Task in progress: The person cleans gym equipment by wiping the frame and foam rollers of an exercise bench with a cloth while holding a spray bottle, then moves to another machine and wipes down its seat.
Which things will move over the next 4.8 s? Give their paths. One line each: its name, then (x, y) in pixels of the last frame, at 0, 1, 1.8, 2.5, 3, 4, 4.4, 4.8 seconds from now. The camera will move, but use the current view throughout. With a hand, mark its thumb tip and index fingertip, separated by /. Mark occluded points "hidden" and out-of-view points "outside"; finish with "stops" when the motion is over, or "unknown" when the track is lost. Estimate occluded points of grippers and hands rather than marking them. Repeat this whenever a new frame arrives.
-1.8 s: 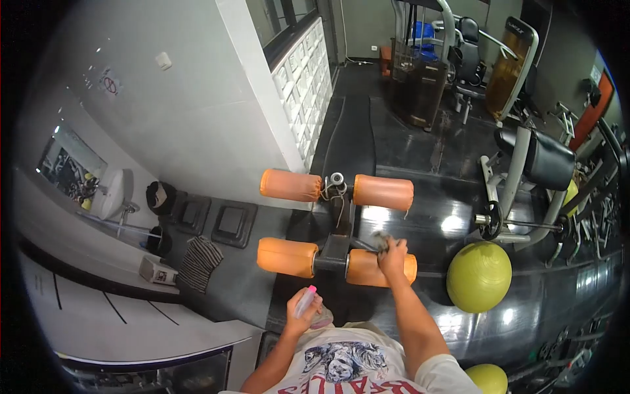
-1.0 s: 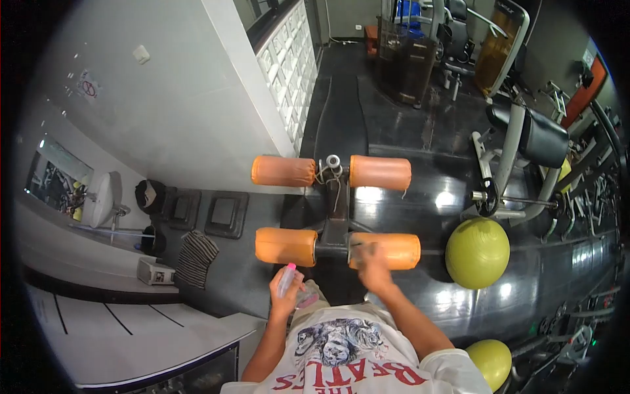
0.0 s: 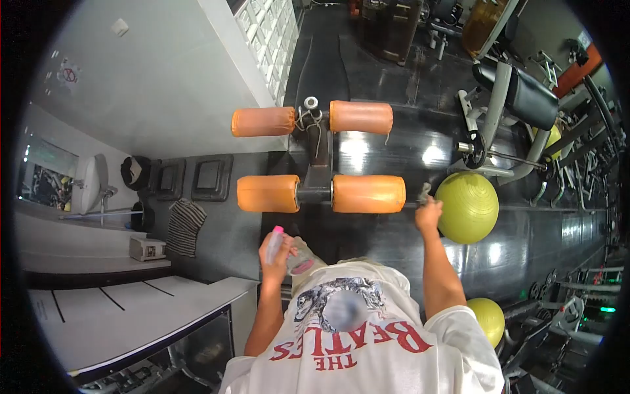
clear spray bottle with pink nozzle: (287, 252) (297, 250) (300, 246) (304, 240) (295, 245) (291, 245) (275, 242) (287, 244)
grey cleaning cloth: (424, 195) (359, 194) (413, 185) (378, 165) (399, 179) (378, 197) (380, 156) (376, 184)
left hand: (288, 237)/(288, 238) (300, 235)/(299, 236) (306, 232)/(303, 231) (315, 227)/(310, 229) (301, 230)/(298, 233) (297, 230)/(294, 231) (277, 225)/(275, 223) (293, 230)/(290, 230)
right hand: (421, 207)/(428, 195) (371, 204)/(365, 190) (415, 197)/(417, 184) (376, 178)/(377, 163) (404, 190)/(404, 179) (385, 210)/(381, 194) (374, 170)/(379, 157) (381, 194)/(383, 180)

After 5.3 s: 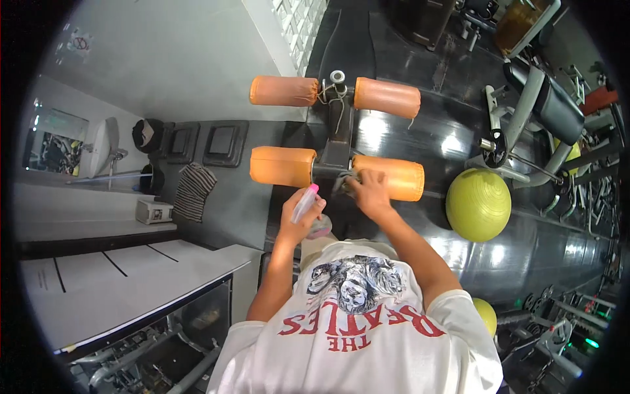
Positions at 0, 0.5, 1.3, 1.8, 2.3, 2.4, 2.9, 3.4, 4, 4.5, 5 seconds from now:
clear spray bottle with pink nozzle: (311, 213) (304, 223) (325, 214) (316, 231) (314, 222) (322, 218) (290, 224) (337, 222) (331, 224) (331, 219) (310, 222)
grey cleaning cloth: (345, 183) (364, 171) (386, 190) (341, 174) (430, 166) (376, 171) (446, 174) (433, 183) (401, 172) (377, 153) (443, 173)
left hand: (323, 202)/(318, 201) (315, 210)/(311, 209) (337, 202)/(333, 200) (323, 215)/(320, 216) (322, 208)/(319, 207) (332, 203)/(328, 201) (297, 205)/(298, 205) (359, 217)/(351, 218) (349, 221)/(341, 221) (351, 208)/(340, 213) (328, 209)/(320, 214)
right hand: (362, 192)/(351, 177) (372, 180)/(368, 163) (396, 202)/(386, 189) (359, 183)/(353, 166) (423, 174)/(428, 170) (381, 180)/(381, 167) (442, 177)/(446, 172) (434, 187)/(439, 181) (406, 177)/(412, 165) (375, 163)/(380, 147) (441, 175)/(443, 174)

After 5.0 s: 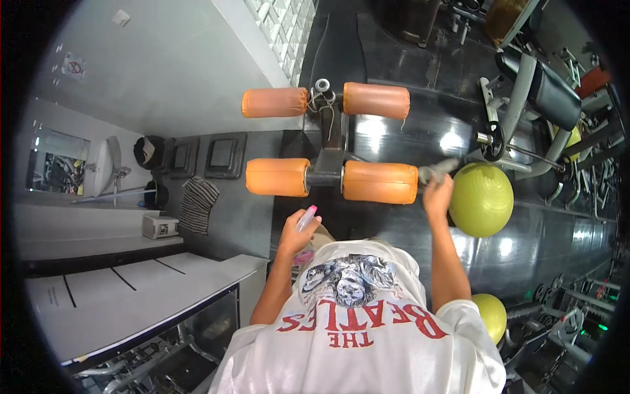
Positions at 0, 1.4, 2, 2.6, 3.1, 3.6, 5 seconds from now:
clear spray bottle with pink nozzle: (304, 230) (266, 226) (219, 209) (212, 209) (209, 208) (198, 208) (184, 206)
grey cleaning cloth: (435, 172) (369, 175) (391, 206) (294, 210) (281, 180) (233, 173) (278, 168)
left hand: (320, 217)/(314, 222) (279, 204)/(279, 204) (229, 195)/(234, 195) (222, 195)/(223, 200) (218, 193)/(218, 201) (206, 196)/(206, 202) (189, 196)/(191, 197)
right hand: (433, 175)/(436, 173) (373, 181)/(379, 173) (404, 200)/(392, 189) (286, 215)/(301, 200) (277, 191)/(286, 170) (240, 184)/(235, 168) (274, 174)/(281, 164)

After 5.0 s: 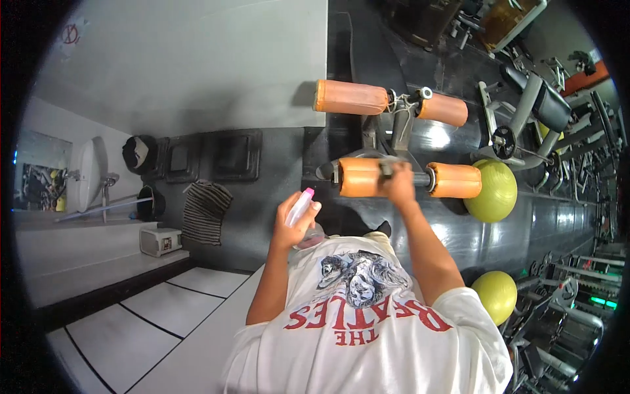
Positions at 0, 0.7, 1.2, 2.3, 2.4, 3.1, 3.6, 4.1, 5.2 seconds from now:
clear spray bottle with pink nozzle: (304, 220) (314, 213) (286, 230) (294, 219) (295, 221) (285, 228) (300, 219) (328, 208) (311, 215)
grey cleaning cloth: (388, 169) (365, 185) (415, 169) (384, 192) (363, 187) (343, 164) (424, 169) (399, 194) (415, 161)
left hand: (317, 205)/(313, 206) (329, 201)/(326, 199) (295, 212)/(295, 210) (308, 203)/(306, 204) (309, 205)/(307, 207) (296, 212)/(296, 212) (311, 198)/(312, 202) (350, 196)/(338, 201) (330, 199)/(323, 205)
right hand: (383, 175)/(390, 165) (368, 200)/(365, 184) (410, 172)/(415, 162) (382, 209)/(384, 193) (367, 204)/(365, 184) (358, 182)/(352, 165) (420, 182)/(425, 164) (399, 205)/(400, 193) (411, 175)/(418, 159)

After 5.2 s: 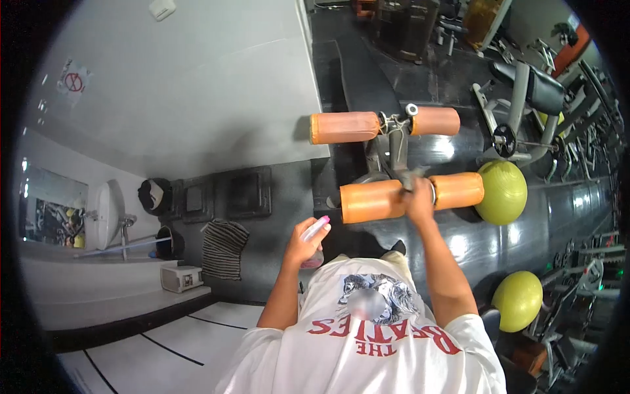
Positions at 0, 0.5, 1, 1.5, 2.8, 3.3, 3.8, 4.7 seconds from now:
clear spray bottle with pink nozzle: (313, 242) (277, 265) (281, 261) (297, 247) (298, 259) (284, 251) (294, 246) (296, 250)
grey cleaning cloth: (409, 178) (398, 188) (403, 188) (381, 208) (394, 194) (377, 204) (356, 222) (423, 193)
left hand: (329, 226)/(324, 232) (281, 244)/(281, 249) (285, 244)/(286, 248) (302, 229)/(303, 230) (303, 241)/(306, 242) (283, 234)/(287, 238) (295, 228)/(298, 230) (313, 235)/(308, 240)
right hand: (408, 193)/(413, 176) (399, 193)/(402, 180) (404, 192)/(407, 180) (388, 222)/(382, 208) (391, 203)/(398, 187) (379, 218)/(379, 202) (372, 228)/(361, 219) (418, 204)/(423, 191)

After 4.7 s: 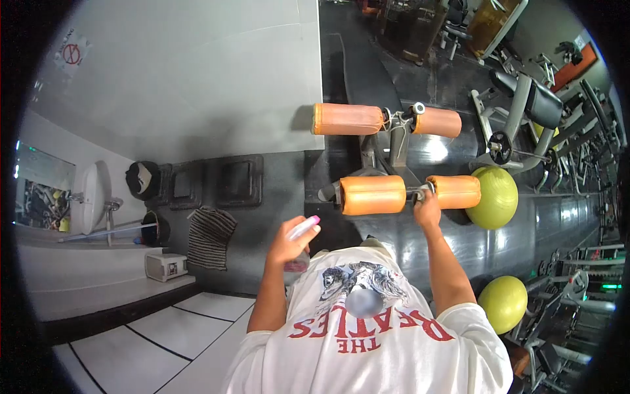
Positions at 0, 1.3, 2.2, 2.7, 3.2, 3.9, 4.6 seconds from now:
clear spray bottle with pink nozzle: (298, 242) (301, 228) (395, 200) (389, 200) (391, 195) stops
grey cleaning cloth: (423, 192) (381, 185) (444, 171) (404, 154) (405, 172) (396, 165) (395, 165)
left hand: (317, 227)/(311, 232) (317, 212)/(312, 217) (413, 189)/(405, 191) (396, 175)/(395, 184) stops
right hand: (418, 202)/(424, 190) (384, 194)/(385, 179) (448, 177)/(447, 164) (410, 163)/(404, 154) (414, 174)/(403, 172) (406, 169)/(396, 166) (404, 168)/(399, 167)

